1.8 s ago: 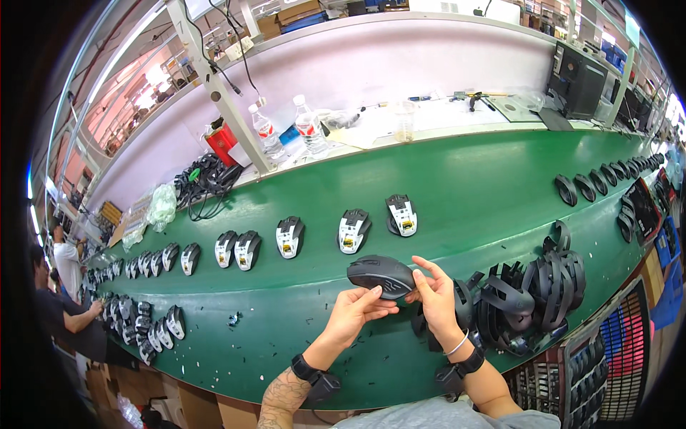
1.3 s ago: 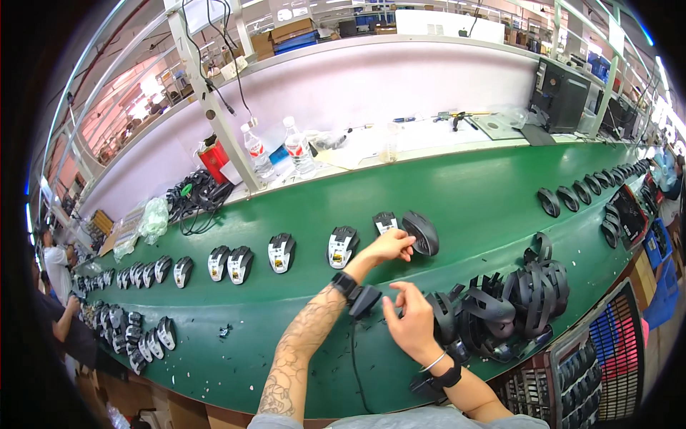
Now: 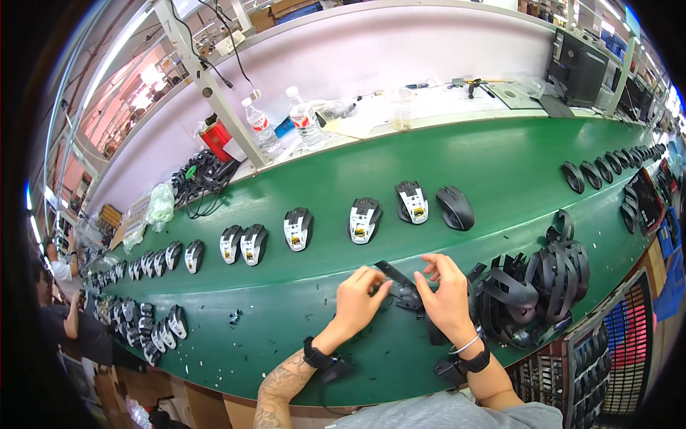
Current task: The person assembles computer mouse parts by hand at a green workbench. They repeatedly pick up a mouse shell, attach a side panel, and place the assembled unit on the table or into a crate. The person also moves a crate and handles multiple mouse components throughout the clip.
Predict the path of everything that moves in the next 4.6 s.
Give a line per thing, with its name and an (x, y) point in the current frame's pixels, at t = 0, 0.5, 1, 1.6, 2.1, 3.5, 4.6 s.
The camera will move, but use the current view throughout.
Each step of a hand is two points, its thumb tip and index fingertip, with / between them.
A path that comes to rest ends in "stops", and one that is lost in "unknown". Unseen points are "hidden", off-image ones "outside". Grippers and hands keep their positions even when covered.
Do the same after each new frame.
computer mouse body: (412, 202) (412, 202) (412, 202) (412, 202) (396, 221) (382, 264) (383, 263)
computer mouse body: (364, 220) (364, 220) (364, 220) (364, 220) (353, 228) stops
black mouse top shell: (401, 287) (395, 288) (397, 287) (428, 256) (402, 269) (398, 258) (389, 253)
left hand: (389, 282)/(381, 279) (381, 267)/(377, 266) (386, 285)/(389, 280) (425, 195)/(421, 199) (401, 216)/(365, 199) (411, 270)/(382, 242) (350, 235)/(369, 236)
right hand: (419, 276)/(426, 260) (399, 306)/(400, 291) (397, 310)/(396, 261) (416, 277)/(436, 244) (399, 290)/(400, 265) (407, 280)/(424, 247) (422, 264)/(419, 276)

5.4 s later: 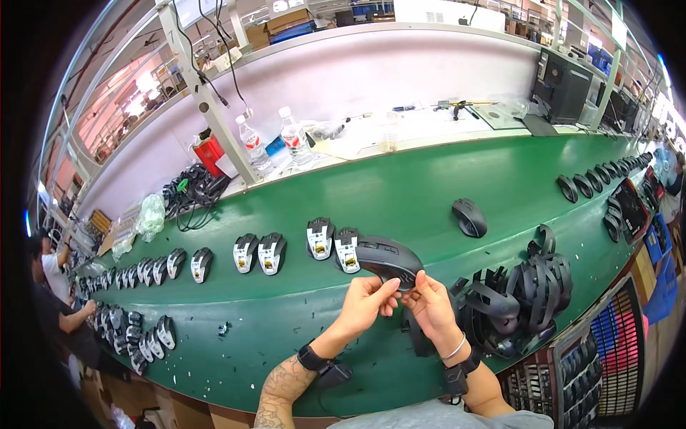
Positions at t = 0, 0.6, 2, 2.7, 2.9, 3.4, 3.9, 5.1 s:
computer mouse body: (388, 264) (420, 238) (471, 230) stops
computer mouse body: (347, 249) (347, 249) (347, 249) (347, 249) (347, 249) (365, 257) (371, 285) (374, 277)
computer mouse body: (319, 238) (319, 238) (319, 238) (319, 238) (319, 238) (327, 252) (346, 246) (346, 246)
black mouse top shell: hidden (426, 320) (382, 293) (397, 284) (408, 271) (404, 273) (378, 281) (372, 270)
left hand: (397, 279)/(398, 295) (406, 253)/(396, 248) (369, 306)/(359, 311) (384, 272)/(386, 293) (388, 235)/(370, 220) (376, 252)/(345, 229) (351, 251)/(364, 251) (340, 258)/(354, 252)
right hand: (422, 271)/(406, 280) (365, 318)/(367, 326) (382, 303)/(381, 283) (391, 299)/(408, 264) (396, 290)/(413, 261) (397, 291)/(406, 268) (373, 306)/(392, 271) (401, 282)/(400, 291)

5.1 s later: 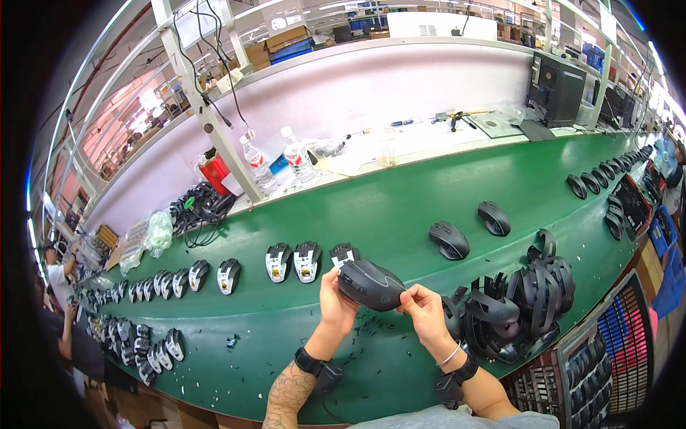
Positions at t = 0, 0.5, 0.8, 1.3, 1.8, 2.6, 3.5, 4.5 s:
computer mouse body: (370, 285) (375, 283) (387, 276) (417, 256) (445, 250) stops
computer mouse body: (344, 255) (344, 255) (344, 255) (344, 255) (344, 255) (344, 255) (372, 258) (386, 285)
black mouse top shell: hidden hidden hidden (445, 318) (445, 319) (404, 300) (409, 293) (391, 284)
left hand: (343, 271)/(357, 264) (342, 265)/(365, 268) (381, 284)/(389, 301) (403, 258)/(398, 267) (423, 310)/(435, 299) (380, 304)/(387, 286) (377, 256)/(346, 238) (370, 275)/(377, 265)
right hand: (402, 292)/(402, 301) (416, 282)/(407, 296) (421, 279)/(408, 290) (377, 321)/(379, 337) (372, 334)/(383, 338) (388, 314)/(403, 274) (394, 303)/(404, 284) (386, 308)/(403, 275)

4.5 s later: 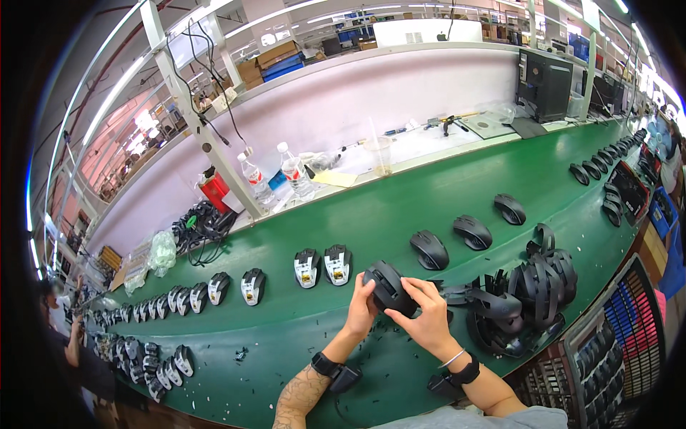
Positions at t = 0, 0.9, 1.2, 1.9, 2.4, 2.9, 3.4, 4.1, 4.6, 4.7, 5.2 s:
computer mouse body: (388, 290) (374, 289) (374, 289) (384, 283) (397, 260) (409, 252) stops
computer mouse body: (338, 264) (338, 264) (338, 264) (338, 264) (338, 264) (338, 264) (338, 264) (338, 264) (365, 251) (367, 251) (376, 289)
black mouse top shell: (392, 287) (378, 285) (379, 283) hidden hidden hidden hidden hidden hidden hidden hidden
black mouse top shell: hidden hidden hidden hidden (408, 312) (406, 307) (398, 315) (393, 294) (405, 284) (407, 284) (389, 292)
left hand: (372, 281)/(379, 272) (373, 289)/(366, 273) (345, 274)/(362, 273) (357, 274)/(386, 290) (388, 267)/(395, 280) (393, 285)/(400, 278) (386, 291)/(391, 291) (376, 281)/(381, 285) (378, 255)/(349, 240) (384, 257)/(354, 242) (356, 273)/(367, 273)
right hand: (389, 312)/(403, 279) (403, 292)/(403, 307) (407, 289)/(407, 304) (404, 295)/(403, 278) (401, 297)/(426, 271) (406, 322)/(406, 294) (398, 312)/(395, 288) (394, 311)/(401, 278) (404, 303)/(405, 279) (406, 301)/(408, 276) (386, 313)/(402, 286)

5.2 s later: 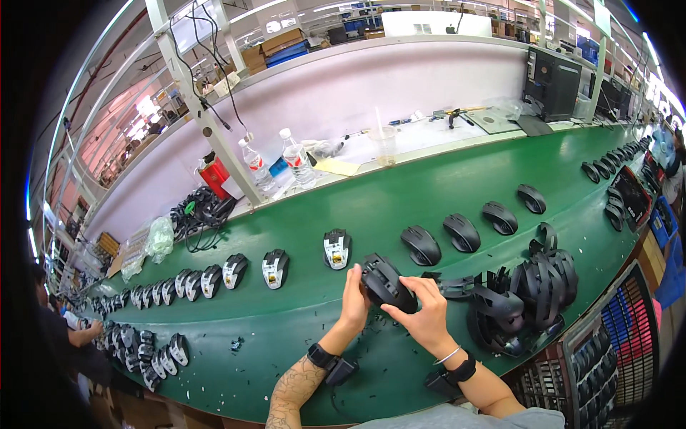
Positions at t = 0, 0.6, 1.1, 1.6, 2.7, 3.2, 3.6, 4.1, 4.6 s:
black mouse top shell: (391, 285) (387, 282) (391, 289) (378, 277) (384, 279) (388, 276) (389, 274) (388, 274) (394, 272)
left hand: (357, 265)/(368, 265) (389, 289)/(367, 270) (388, 289)/(378, 276) (374, 281)/(362, 269) (345, 265)/(366, 271) (348, 267)/(372, 274) (345, 265)/(370, 268) (346, 267)/(368, 271) (352, 269)/(373, 269)
right hand: (387, 306)/(405, 279) (388, 306)/(404, 272) (391, 311)/(398, 283) (402, 288)/(401, 290) (416, 278)/(405, 288) (420, 276)/(408, 284) (421, 277)/(410, 282) (417, 279)/(409, 281) (425, 277)/(416, 277)

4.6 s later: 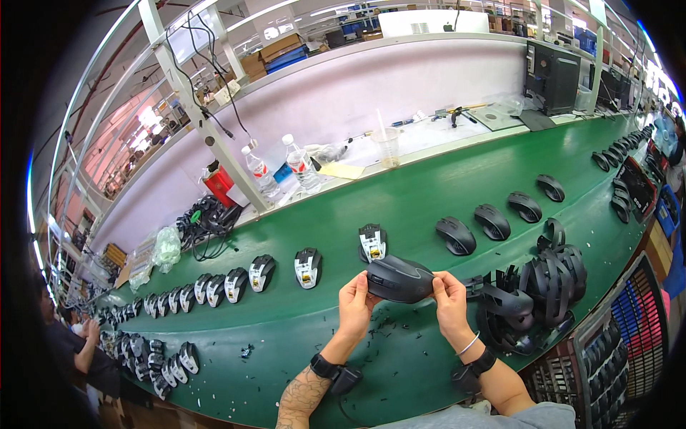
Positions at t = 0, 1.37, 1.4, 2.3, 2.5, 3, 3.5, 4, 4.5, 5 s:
computer mouse body: (399, 280) (394, 290) (393, 290) (400, 280) (399, 281) (401, 282) (392, 298) (390, 314) (389, 310) (389, 323)
black mouse top shell: (402, 275) (397, 283) (396, 283) (403, 275) (402, 275) (404, 277) (396, 295) (395, 312) (406, 312) (408, 325)
left hand: (360, 273)/(381, 272) (364, 274)/(385, 288) (364, 274)/(385, 287) (375, 283)/(383, 298) (371, 281)/(381, 297) (374, 286)/(386, 294) (375, 319)/(385, 267) (381, 298)/(403, 287) (387, 292)/(401, 291) (401, 311)/(407, 306)
right hand: (434, 278)/(425, 279) (427, 281)/(414, 290) (426, 282)/(413, 290) (439, 274)/(423, 278) (438, 276)/(424, 278) (441, 277)/(428, 276) (429, 283)/(415, 285) (384, 339)/(394, 296) (388, 330)/(408, 303) (395, 335)/(410, 320)

